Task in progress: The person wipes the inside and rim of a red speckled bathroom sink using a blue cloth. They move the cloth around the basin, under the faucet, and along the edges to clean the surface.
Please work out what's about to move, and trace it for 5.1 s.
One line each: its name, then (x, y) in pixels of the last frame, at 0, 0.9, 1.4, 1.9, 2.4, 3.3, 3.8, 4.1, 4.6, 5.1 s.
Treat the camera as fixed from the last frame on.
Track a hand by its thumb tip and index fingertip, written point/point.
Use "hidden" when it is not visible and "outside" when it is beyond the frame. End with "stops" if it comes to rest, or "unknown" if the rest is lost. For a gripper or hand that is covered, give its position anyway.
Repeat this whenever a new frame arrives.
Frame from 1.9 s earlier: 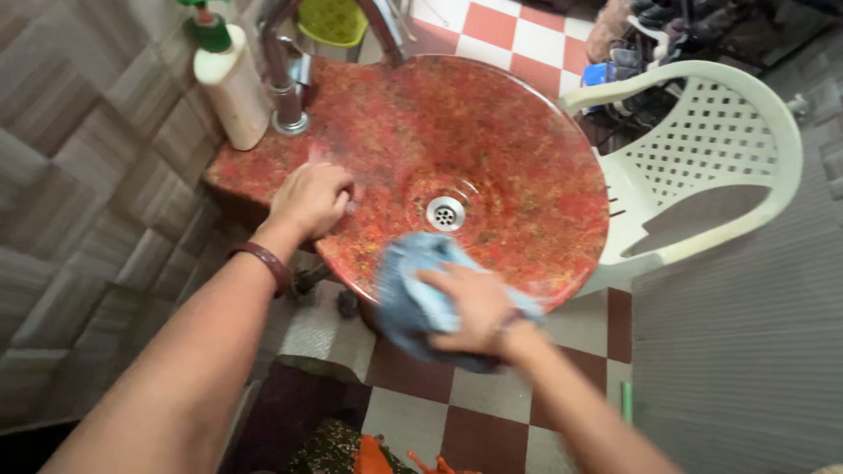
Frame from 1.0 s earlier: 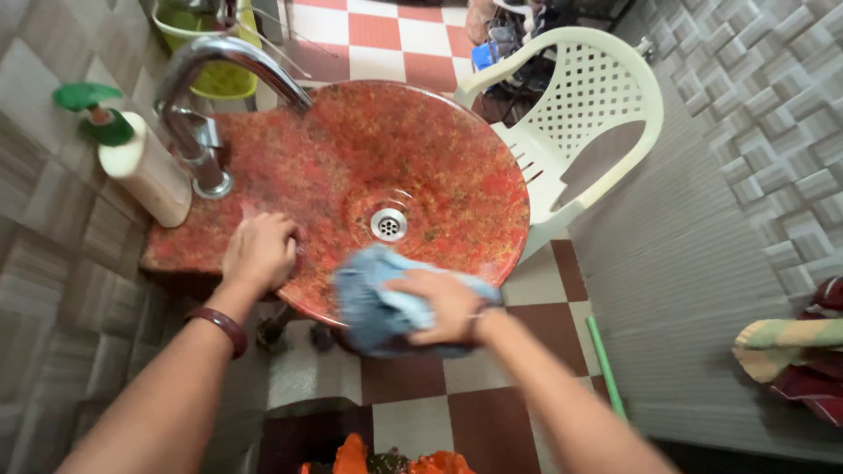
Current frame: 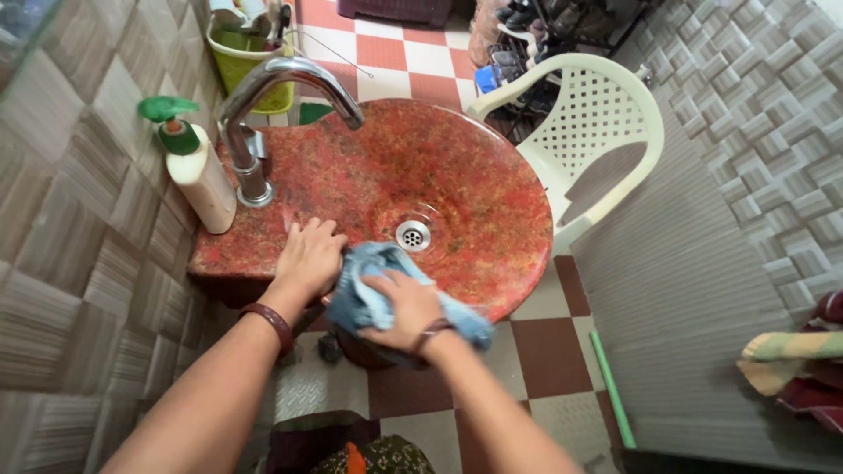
blue cloth: (382, 292) (453, 294) (407, 312) (391, 311) (441, 306) (493, 269) (502, 260) (476, 293) (491, 283) (497, 270)
right hand: (365, 335)/(366, 279) (449, 314)/(447, 268) (415, 322)/(414, 277) (376, 350)/(381, 299) (411, 335)/(431, 295) (490, 280)/(506, 251) (506, 274)/(524, 249) (474, 308)/(501, 281) (486, 298)/(516, 273) (497, 282)/(522, 255)

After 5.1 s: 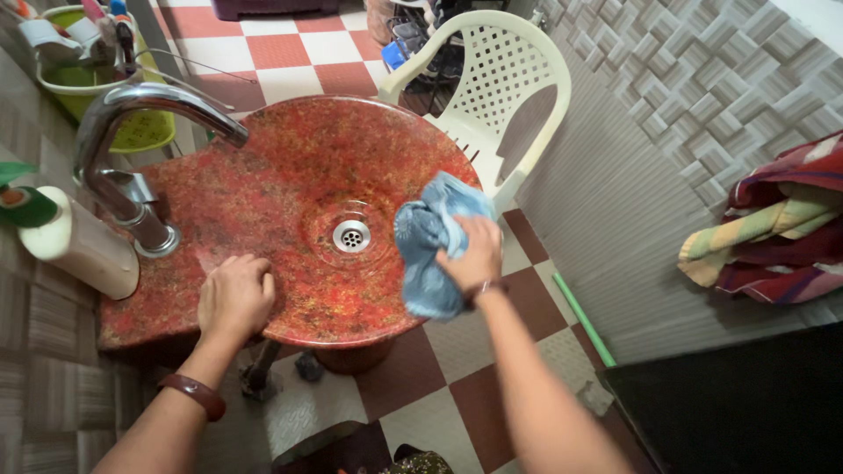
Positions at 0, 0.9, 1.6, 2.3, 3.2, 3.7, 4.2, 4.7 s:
blue cloth: (437, 241) (440, 250) (434, 245) (435, 243) (423, 269) (432, 256) (441, 243) (452, 225)
left hand: (268, 274)/(266, 274) (421, 280)/(406, 281) (403, 269)/(395, 275) (397, 268)/(393, 276) (393, 274)/(381, 291) (397, 268)/(386, 286) (399, 269)/(387, 285) (405, 269)/(396, 285)
right hand: (441, 253)/(457, 219) (440, 257)/(449, 222) (442, 266)/(447, 228) (440, 244)/(442, 211) (435, 296)/(434, 259) (444, 272)/(448, 233) (447, 264)/(453, 226) (458, 237)/(463, 201)

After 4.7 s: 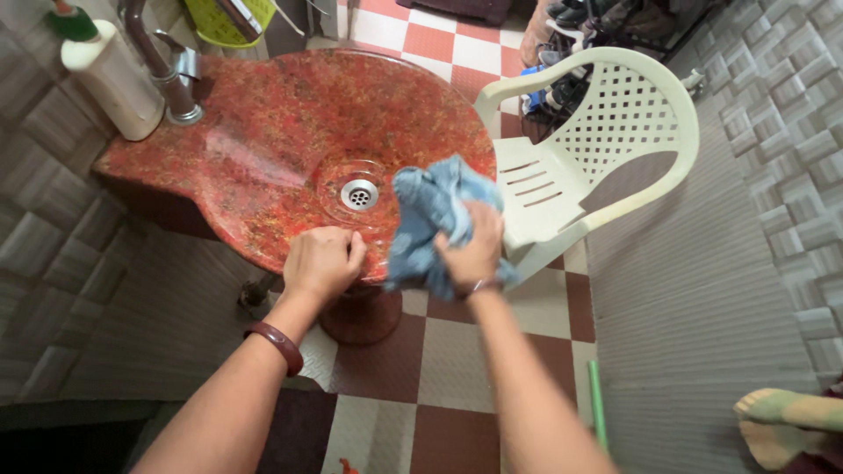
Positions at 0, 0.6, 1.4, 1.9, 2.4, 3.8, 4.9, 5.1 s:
blue cloth: (437, 221) (416, 238) (428, 235) (427, 234) (404, 244) (417, 232) (419, 211) (416, 225)
left hand: (360, 234)/(348, 247) (363, 235)/(347, 247) (361, 233)/(348, 248) (361, 232)/(347, 246) (357, 235)/(343, 250) (360, 232)/(349, 246) (369, 219)/(360, 242) (370, 220)/(361, 244)
right hand: (438, 236)/(461, 203) (415, 260)/(437, 225) (437, 240)/(450, 206) (440, 242)/(453, 206) (412, 264)/(433, 222) (420, 247)/(440, 207) (421, 214)/(437, 178) (423, 241)/(429, 204)

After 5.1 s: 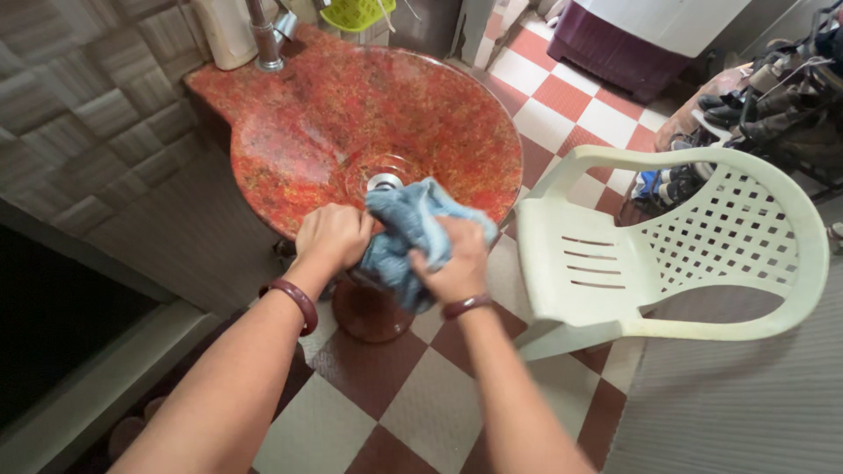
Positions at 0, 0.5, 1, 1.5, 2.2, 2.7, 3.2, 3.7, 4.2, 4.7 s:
blue cloth: (415, 234) (400, 241) (414, 242) (456, 219) (397, 241) (433, 208) (441, 212) (472, 189) (474, 189) (439, 223)
left hand: (371, 210)/(358, 230) (369, 213)/(354, 229) (370, 210)/(355, 229) (374, 211)/(360, 231) (367, 213)/(356, 233) (380, 209)/(355, 213) (368, 214)/(355, 223) stops
right hand: (414, 253)/(437, 220) (389, 259)/(410, 230) (397, 248)/(427, 219) (459, 224)/(489, 194) (380, 262)/(407, 233) (431, 214)/(457, 181) (460, 226)/(465, 184) (483, 193)/(482, 153) (485, 192)/(491, 153) (454, 237)/(466, 192)

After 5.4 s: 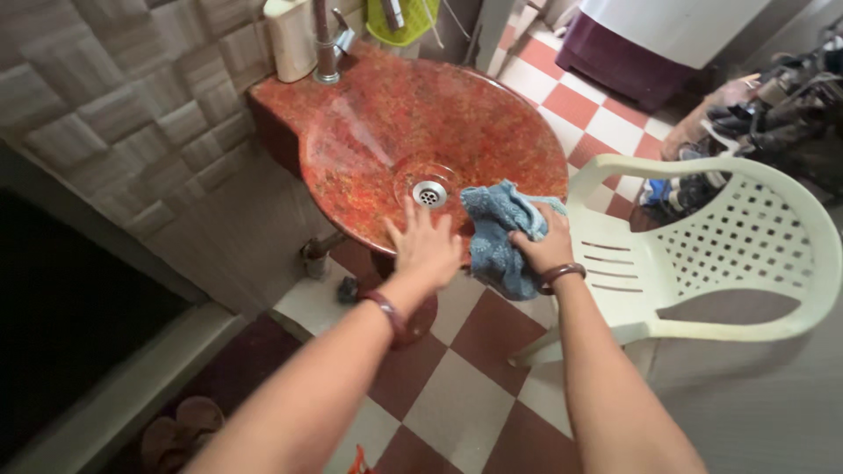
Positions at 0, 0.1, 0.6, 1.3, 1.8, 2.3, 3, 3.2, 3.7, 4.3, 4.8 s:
blue cloth: (503, 234) (502, 234) (495, 247) (491, 245) (403, 257) (383, 170) (489, 233) (406, 226) (415, 228) (405, 216) (421, 179)
left hand: (457, 236)/(441, 220) (425, 223)/(411, 199) (395, 211)/(391, 205) (401, 209)/(402, 200) (369, 173)/(380, 149) (364, 158)/(373, 114) (367, 162)/(375, 132) (368, 166)/(377, 137) (366, 170)/(377, 144) (386, 125)/(396, 119) (383, 114)/(389, 114)
right hand: (511, 239)/(527, 207) (503, 238)/(533, 214) (501, 251)/(523, 224) (488, 256)/(526, 231) (405, 259)/(430, 222) (364, 178)/(387, 144) (451, 244)/(476, 215) (381, 231)/(407, 204) (390, 232)/(415, 207) (387, 224)/(408, 198) (397, 186)/(429, 169)

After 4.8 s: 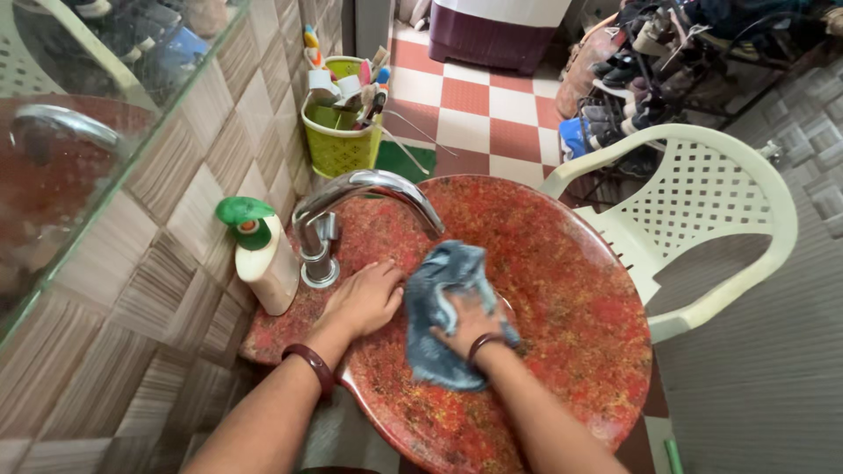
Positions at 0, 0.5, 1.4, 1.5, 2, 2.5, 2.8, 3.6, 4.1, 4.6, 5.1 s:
blue cloth: (449, 309) (408, 288) (401, 241) (422, 262) (428, 265) (440, 254) (456, 237) (464, 269) (548, 389) (561, 408) (547, 409)
left hand: (399, 290)/(398, 280) (406, 275)/(405, 246) (406, 273)/(396, 286) (405, 275)/(394, 287) (401, 269)/(399, 254) (403, 273)/(408, 242) (403, 273)/(406, 236) (396, 274)/(396, 245) (392, 279)/(391, 253) (409, 309)/(407, 292) (440, 358)/(439, 348)
right hand: (433, 333)/(447, 291) (398, 316)/(406, 268) (398, 273)/(381, 239) (434, 299)/(413, 267) (435, 286)/(418, 254) (446, 271)/(433, 254) (433, 267)/(447, 236) (451, 317)/(450, 274) (515, 424)/(519, 371) (516, 439)/(535, 380) (521, 439)/(535, 386)

